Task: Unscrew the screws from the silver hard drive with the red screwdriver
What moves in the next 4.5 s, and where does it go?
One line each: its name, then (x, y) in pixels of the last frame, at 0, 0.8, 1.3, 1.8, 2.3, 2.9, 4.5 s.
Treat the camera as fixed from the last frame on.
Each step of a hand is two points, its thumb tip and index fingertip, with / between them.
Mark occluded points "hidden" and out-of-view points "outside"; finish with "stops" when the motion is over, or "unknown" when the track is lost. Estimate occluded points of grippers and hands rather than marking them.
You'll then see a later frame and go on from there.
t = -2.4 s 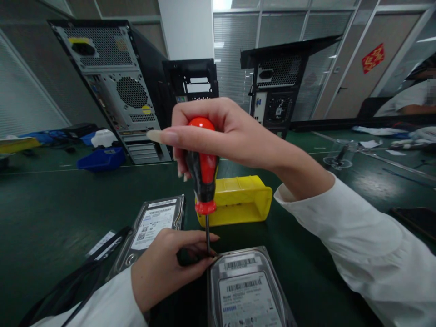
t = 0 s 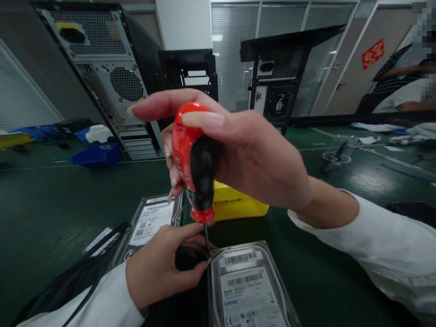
red and black screwdriver: hidden hidden (196, 182) (194, 182) (200, 185) (317, 212) hidden
left hand: (204, 263)/(219, 240) (210, 254)/(221, 230) (210, 254)/(221, 237) (212, 252)/(221, 240) (210, 256)/(220, 236) (206, 239)/(213, 234) (202, 237)/(210, 236)

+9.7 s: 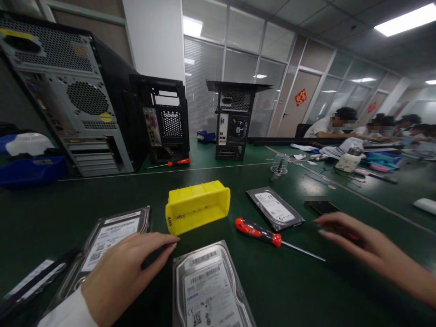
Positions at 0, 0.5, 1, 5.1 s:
red and black screwdriver: (268, 236) (269, 231) (368, 257) hidden
left hand: (173, 252)/(177, 242) (176, 258)/(187, 243) outside outside
right hand: (331, 239)/(319, 226) (278, 240)/(269, 227) (363, 293)/(323, 208) unknown

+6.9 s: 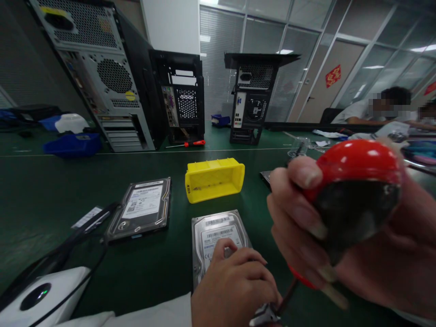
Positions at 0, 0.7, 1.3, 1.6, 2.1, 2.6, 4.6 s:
left hand: (282, 322)/(279, 308) (281, 320)/(281, 311) (292, 326)/(280, 311) outside/(278, 313) outside/(280, 309) outside/(280, 305) (281, 307)/(275, 298)

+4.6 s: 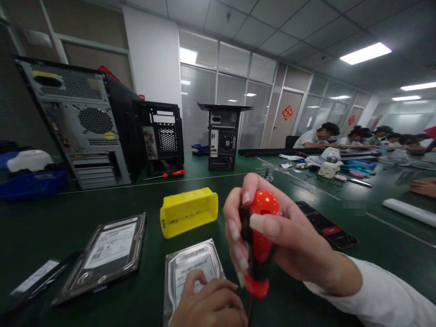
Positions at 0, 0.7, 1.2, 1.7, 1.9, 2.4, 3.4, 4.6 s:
red and black screwdriver: (260, 254) hidden hidden (282, 267) (278, 271) hidden hidden hidden
right hand: (256, 221)/(248, 206) (271, 265)/(248, 255) unknown

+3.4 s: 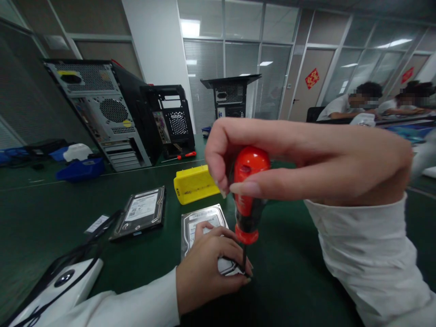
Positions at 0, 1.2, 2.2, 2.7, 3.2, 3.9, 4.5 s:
red and black screwdriver: (249, 211) (254, 211) (243, 202) (242, 199) (245, 200) (259, 195) (257, 196)
right hand: (241, 189)/(219, 189) (254, 199)/(230, 188) (251, 169)/(220, 154) (251, 133)/(223, 154) (255, 131)/(226, 167) (272, 120)/(252, 166) (261, 132)/(241, 166)

